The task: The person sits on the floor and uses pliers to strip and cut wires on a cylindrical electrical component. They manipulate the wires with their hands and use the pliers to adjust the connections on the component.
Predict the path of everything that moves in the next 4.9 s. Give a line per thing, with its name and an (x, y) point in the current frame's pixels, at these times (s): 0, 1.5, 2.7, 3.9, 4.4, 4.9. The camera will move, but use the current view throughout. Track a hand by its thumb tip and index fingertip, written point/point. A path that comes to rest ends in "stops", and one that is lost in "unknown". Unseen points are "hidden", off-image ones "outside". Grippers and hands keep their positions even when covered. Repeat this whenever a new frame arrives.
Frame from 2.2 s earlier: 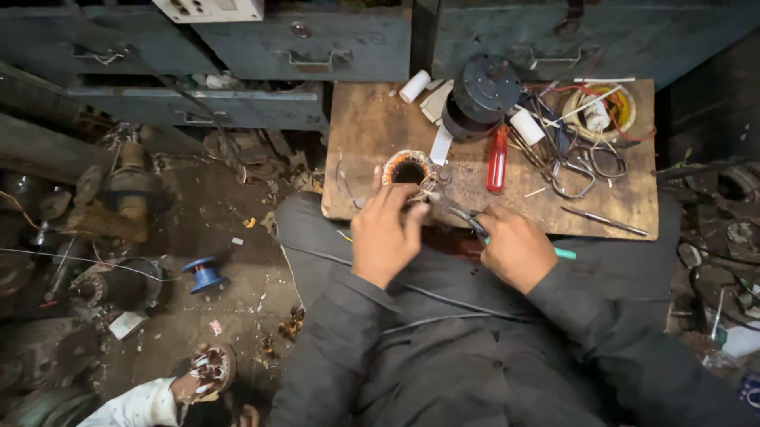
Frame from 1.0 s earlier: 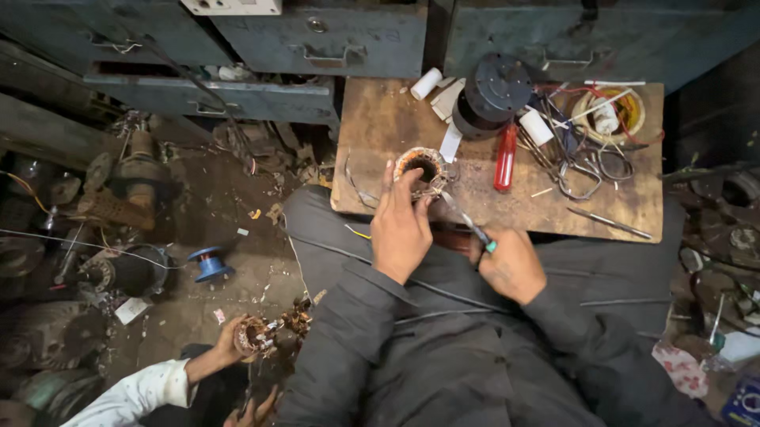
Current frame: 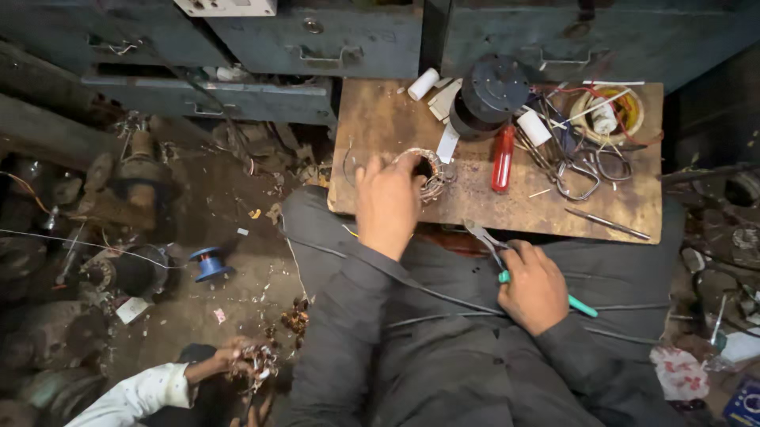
green-handled cutting pliers: (508, 263) (541, 191) stops
left hand: (421, 180)/(416, 171) (397, 211)/(391, 208) (427, 219)/(412, 194) stops
right hand: (508, 280)/(502, 253) (454, 226)/(469, 202) (432, 205)/(441, 200) (499, 167)/(516, 137) (463, 163)/(469, 161) (448, 192)/(448, 180)

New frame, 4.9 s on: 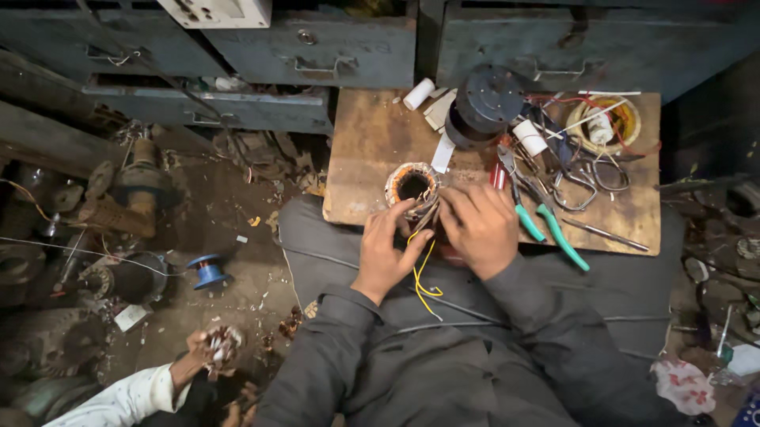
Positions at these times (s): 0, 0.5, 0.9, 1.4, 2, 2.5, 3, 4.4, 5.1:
green-handled cutting pliers: (534, 202) (534, 202) (534, 202) (534, 202) (534, 202) (534, 202) (534, 202) (530, 195) (499, 231)
left hand: (429, 231)/(410, 199) (436, 237)/(415, 219) (475, 262)/(468, 238) (445, 201)/(437, 197) (434, 198)/(427, 185) (428, 219)/(425, 213) (406, 222)/(406, 221) (455, 261)/(441, 231) (459, 234)/(447, 210)
right hand: (444, 201)/(445, 190) (463, 203)/(470, 198) (464, 213)/(463, 214) (469, 205)/(472, 195) (467, 207)/(461, 220) (480, 203)/(482, 195) (451, 218)/(452, 199) (504, 214)/(530, 198) (502, 248)/(505, 231)

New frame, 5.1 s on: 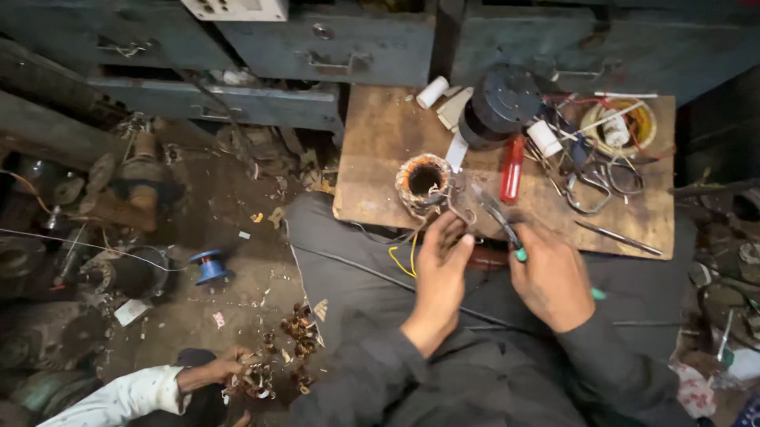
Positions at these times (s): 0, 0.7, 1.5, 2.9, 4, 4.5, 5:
green-handled cutting pliers: (511, 235) (525, 209) (527, 202) (530, 199) (534, 224) (524, 200) (525, 175)
left hand: (470, 237)/(458, 212) (459, 216)/(464, 205) (459, 212)/(463, 198) (475, 210)/(463, 182) (452, 179)/(442, 174) (433, 182)/(434, 174) (437, 180)/(432, 183)
right hand: (514, 251)/(516, 235) (517, 231)/(514, 201) (531, 225)/(515, 202) (518, 228)/(506, 219) (541, 247)/(535, 223) (538, 229)/(525, 191) (521, 201)/(520, 178)

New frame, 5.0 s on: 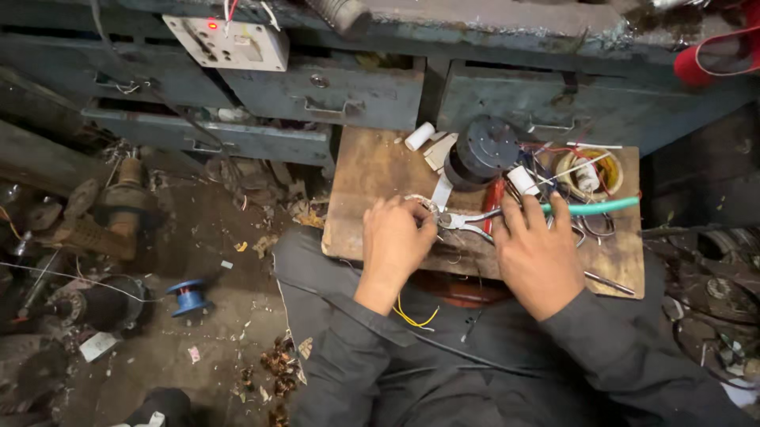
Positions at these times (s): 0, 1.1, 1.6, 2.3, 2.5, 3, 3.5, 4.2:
green-handled cutting pliers: (511, 218) (507, 235) (494, 256) (515, 270) (552, 264) (535, 266) (515, 251) (519, 263)
copper-wound motor stator with lead wires: (418, 213) (420, 216) (420, 220) (415, 223) (415, 223) (416, 221) (413, 229) (414, 227)
left hand: (427, 220)/(423, 222) (436, 229)/(435, 214) (442, 230)/(437, 210) (472, 255)/(479, 241) (498, 292)/(520, 270) (426, 248)/(428, 228) (430, 256)/(430, 234) (431, 241)/(428, 237)
right hand: (507, 242)/(505, 220) (508, 247)/(506, 238) (501, 277)/(486, 258) (509, 289)/(507, 257) (548, 284)/(547, 257) (538, 282)/(532, 262) (510, 265)/(508, 240) (518, 272)/(515, 253)

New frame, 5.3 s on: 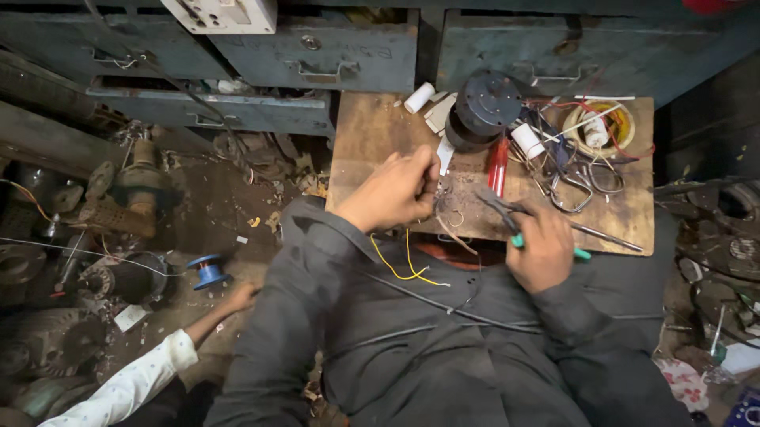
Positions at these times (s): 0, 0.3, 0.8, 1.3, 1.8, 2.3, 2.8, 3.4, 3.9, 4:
green-handled cutting pliers: (517, 223) (542, 228) (562, 256) (543, 288) (539, 331) (564, 341) stops
left hand: (429, 198)/(429, 176) (470, 244)/(476, 230) (449, 246)/(453, 239) (466, 249)/(460, 256) (456, 249)/(471, 245) (435, 230)/(451, 233) (433, 228)/(451, 229) (441, 239)/(451, 230) (435, 240)/(445, 240) (434, 246)/(449, 246)
right hand: (517, 236)/(516, 214) (536, 239)/(539, 220) (560, 267)/(563, 249) (551, 311)/(542, 280) (546, 365)/(544, 327) (454, 258)/(461, 255) (483, 291)/(480, 288) (489, 271)/(477, 259) (466, 247)/(467, 244) (466, 247)/(467, 246)

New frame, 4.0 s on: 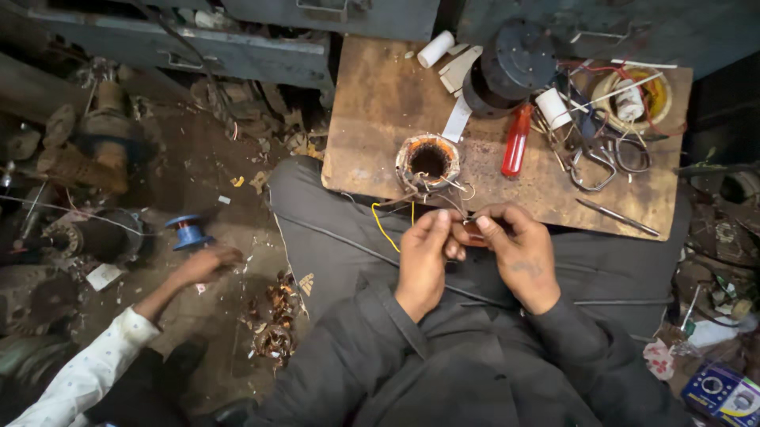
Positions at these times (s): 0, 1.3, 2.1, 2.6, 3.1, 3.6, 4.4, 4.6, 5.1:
left hand: (445, 218)/(461, 218) (448, 233)/(456, 235) (453, 236)/(459, 229) (457, 237)/(460, 231) (459, 235)/(460, 232) (456, 238)/(458, 233) (457, 238)/(460, 229) (457, 236)/(460, 229) (446, 226)/(451, 225)
right hand: (480, 220)/(480, 219) (478, 233)/(484, 233) (489, 237)/(486, 230) (483, 239)/(489, 230) (485, 242)/(490, 232) (487, 239)/(490, 231) stops

